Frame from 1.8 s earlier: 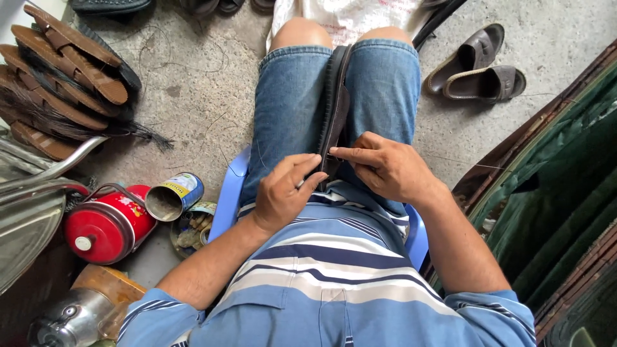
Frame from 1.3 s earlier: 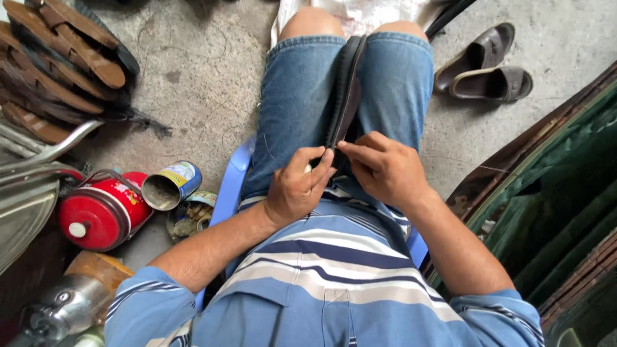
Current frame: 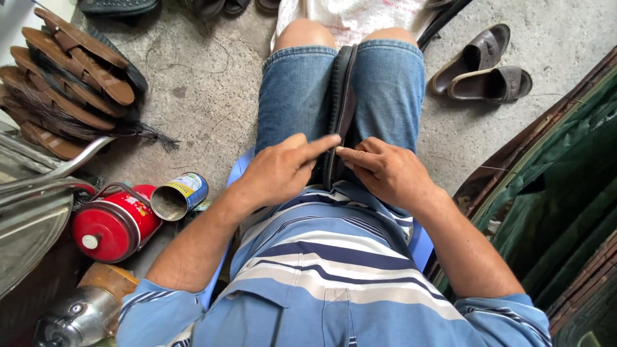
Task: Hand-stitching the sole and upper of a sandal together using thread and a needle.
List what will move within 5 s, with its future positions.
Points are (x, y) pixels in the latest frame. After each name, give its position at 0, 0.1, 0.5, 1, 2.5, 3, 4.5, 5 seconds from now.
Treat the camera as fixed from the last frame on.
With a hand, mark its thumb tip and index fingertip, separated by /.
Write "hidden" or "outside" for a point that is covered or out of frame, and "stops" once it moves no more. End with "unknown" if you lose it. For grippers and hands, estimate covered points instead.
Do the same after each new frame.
metal stitching needle: hidden (326, 151) (322, 148) (322, 148) hidden hidden (346, 137) (337, 147)
thin dark sewing thread: hidden hidden hidden (318, 151) (330, 157) (343, 161) (342, 153) hidden
left hand: (307, 163)/(336, 131) (310, 161)/(326, 126) (318, 158)/(315, 136) (313, 163)/(320, 139) (322, 166)/(322, 161) (321, 178)/(323, 174) (242, 116)/(249, 121) (330, 173)/(326, 148)
right hand: (353, 162)/(339, 150) (350, 162)/(336, 151) (340, 156)/(336, 153) (340, 160)/(334, 151) (340, 167)/(341, 164) (524, 119)/(517, 109) (358, 160)/(346, 133) (362, 156)/(339, 146)

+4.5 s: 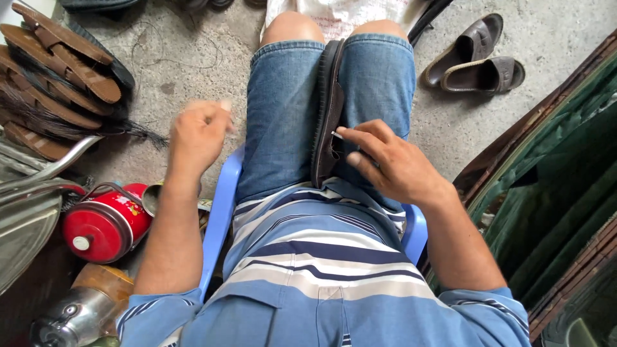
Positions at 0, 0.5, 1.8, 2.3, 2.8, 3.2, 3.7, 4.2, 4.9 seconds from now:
metal stitching needle: (336, 135) (328, 145) hidden hidden (319, 145) (317, 146) (331, 143) (346, 140) (344, 143)
thin dark sewing thread: (334, 150) hidden hidden hidden (298, 155) (310, 149) (340, 156) (329, 144) (338, 153)
left hand: (230, 114)/(238, 120) (321, 171)/(316, 146) (319, 177)/(318, 153) (313, 173)/(314, 152) (279, 163)/(284, 156) (304, 152)/(308, 138) (318, 159)/(329, 138) (323, 147)/(322, 145) (311, 175)/(314, 171)
right hand: (349, 158)/(337, 131) (353, 154)/(330, 144) (343, 156)/(326, 146) (341, 155)/(320, 144) (341, 157)/(330, 148) (340, 158)/(326, 145) (395, 159)/(369, 135) (336, 154)/(331, 148) outside

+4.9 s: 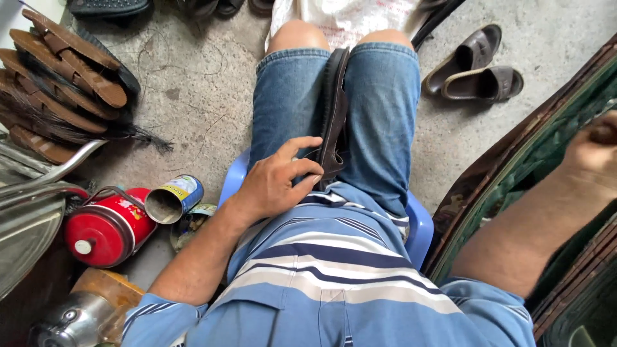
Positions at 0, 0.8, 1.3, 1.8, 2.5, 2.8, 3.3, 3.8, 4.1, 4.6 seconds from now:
metal stitching needle: (349, 148) (347, 151) (335, 142) (332, 146) (327, 146) (324, 146) (321, 145) (322, 146) (323, 145) (361, 144)
thin dark sewing thread: (340, 158) (339, 155) (334, 154) hidden hidden hidden (314, 153) (318, 148) (331, 148) (354, 147)
left hand: (316, 178)/(319, 175) (320, 175)/(320, 136) (228, 111)/(231, 112) (325, 169)/(321, 149) (323, 168)/(322, 149) (324, 169)/(324, 152) (301, 164)/(306, 153) (311, 148)/(316, 140) (307, 159)/(333, 137) (341, 157)/(347, 142)
right hand: outside/(616, 136) (346, 150)/(340, 143) (353, 161)/(342, 140) (359, 155)/(335, 144) (360, 155)/(333, 143) (354, 157)/(329, 143) (341, 156)/(332, 149) (340, 159)/(328, 147) (343, 163)/(328, 146) (392, 162)/(366, 139)

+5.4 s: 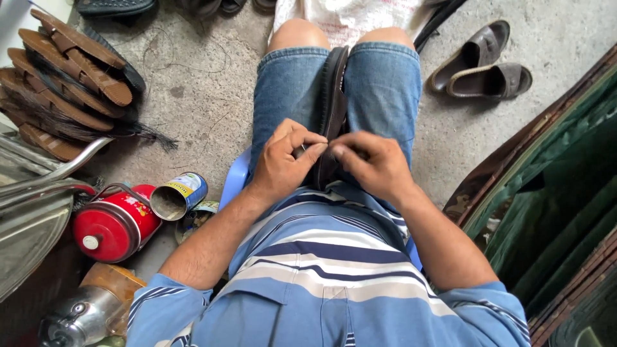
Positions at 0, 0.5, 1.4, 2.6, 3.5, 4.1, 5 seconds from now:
metal stitching needle: hidden hidden (351, 137) (330, 141) (323, 139) (322, 143) (361, 141)
thin dark sewing thread: (328, 145) (337, 156) (340, 150) hidden hidden hidden (348, 150)
left hand: (322, 146)/(325, 139) (319, 168)/(322, 163) (272, 164)/(297, 151) (324, 160)/(319, 143) (327, 164)/(328, 145) (314, 153)/(320, 147) (342, 155)/(348, 137)
right hand: (335, 150)/(332, 140) (395, 145)/(396, 143) (350, 142)/(346, 135) (359, 149)/(335, 139) (345, 148)/(332, 141) (344, 155)/(331, 142) (387, 159)/(366, 138)

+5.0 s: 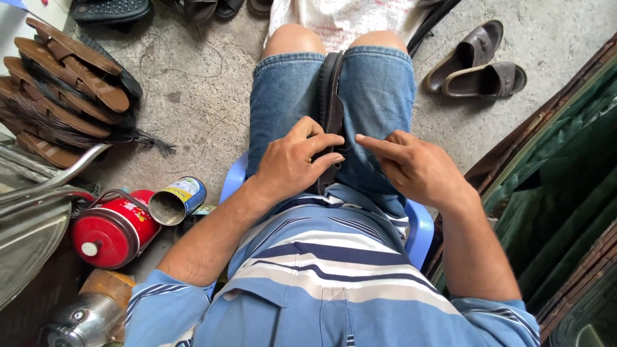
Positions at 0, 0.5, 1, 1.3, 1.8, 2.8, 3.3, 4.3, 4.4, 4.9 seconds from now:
metal stitching needle: (358, 144) hidden hidden hidden (345, 139) (328, 142) (328, 143) (319, 139) stops
thin dark sewing thread: (345, 152) (329, 155) (338, 155) (344, 149) (334, 154) hidden hidden (304, 150) (303, 153) (314, 142)
left hand: (339, 157)/(345, 140) (323, 157)/(324, 153) (318, 165)/(319, 161) (308, 157)/(310, 143) (309, 174)/(315, 150) (314, 157)/(317, 132) (320, 162)/(319, 143) (284, 161)/(286, 156) (278, 162)/(280, 160) (309, 150)/(315, 126)
right hand: (384, 161)/(362, 140) (334, 149)/(334, 149) (606, 100)/(593, 101) (390, 139)/(386, 114) (338, 142)/(336, 135) (351, 149)/(333, 138) (356, 152)/(330, 138) (341, 151)/(331, 141) (340, 151)/(329, 140) (337, 151)/(325, 138)

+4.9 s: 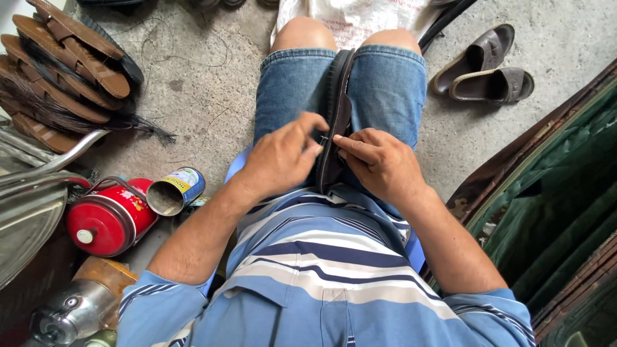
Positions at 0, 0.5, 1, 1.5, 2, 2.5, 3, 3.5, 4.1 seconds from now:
metal stitching needle: (326, 137) (344, 136) (363, 136) (336, 156) (351, 148) (367, 139) (367, 140) (358, 139) (345, 136)
thin dark sewing thread: (323, 142) (353, 146) (346, 144) (347, 152) (348, 156) (390, 102) (400, 98) stops
left hand: (318, 149)/(326, 125) (335, 155)/(347, 131) (342, 144)/(345, 137) (330, 163)/(331, 158) (329, 166)/(330, 160) (311, 165)/(313, 164) (326, 152)/(332, 135) (240, 86)/(242, 81) (335, 160)/(336, 139)
right hand: (346, 151)/(334, 138) (402, 157)/(376, 135) (352, 140)/(349, 128) (341, 163)/(343, 153) (615, 152)/(597, 151) (361, 140)/(363, 139) (357, 138)/(357, 135) (376, 153)/(362, 130) (372, 148)/(349, 133)

